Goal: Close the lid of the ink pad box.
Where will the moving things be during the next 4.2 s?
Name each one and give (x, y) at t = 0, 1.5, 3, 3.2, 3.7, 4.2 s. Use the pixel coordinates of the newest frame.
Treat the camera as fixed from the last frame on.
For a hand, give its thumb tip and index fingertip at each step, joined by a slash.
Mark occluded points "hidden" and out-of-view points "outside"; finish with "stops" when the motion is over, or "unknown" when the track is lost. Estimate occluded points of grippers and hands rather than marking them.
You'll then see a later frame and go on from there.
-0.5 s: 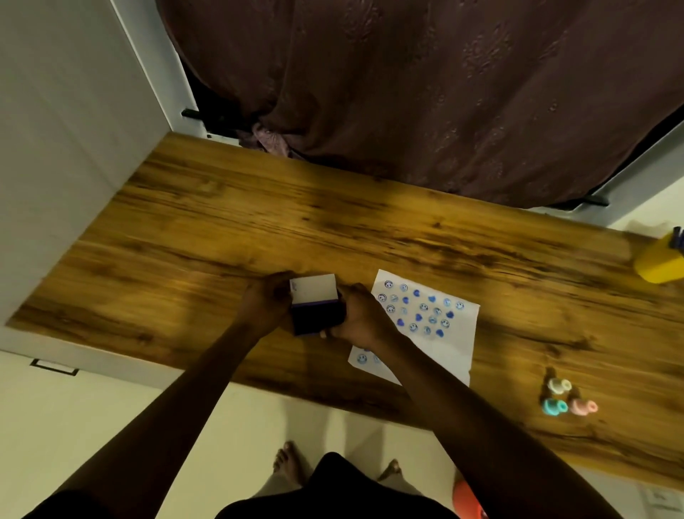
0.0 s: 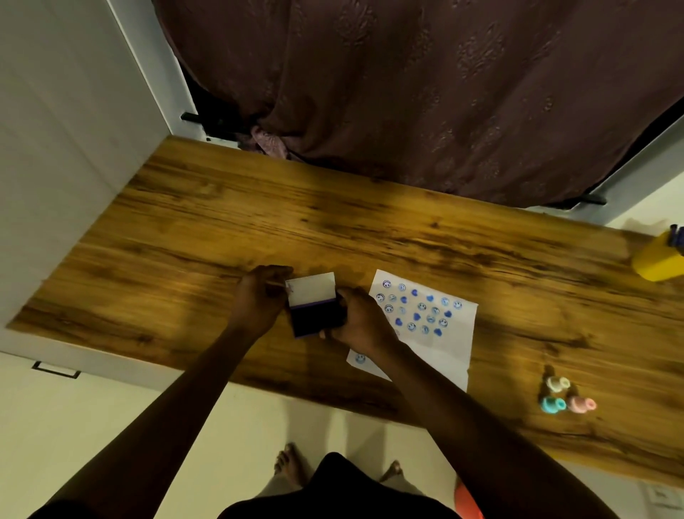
ink pad box with white lid: (315, 305) (315, 317) (344, 302) (389, 296) (503, 315) (528, 336)
left hand: (282, 296)/(287, 273) (289, 334)/(291, 310) (321, 307)/(316, 296) (363, 301)/(361, 288) (479, 311)/(474, 297) (507, 326)/(505, 316)
right hand: (318, 331)/(333, 288) (335, 319)/(336, 305) (368, 291)/(368, 298) (414, 289)/(414, 297) (530, 312)/(530, 319) (552, 338)/(555, 345)

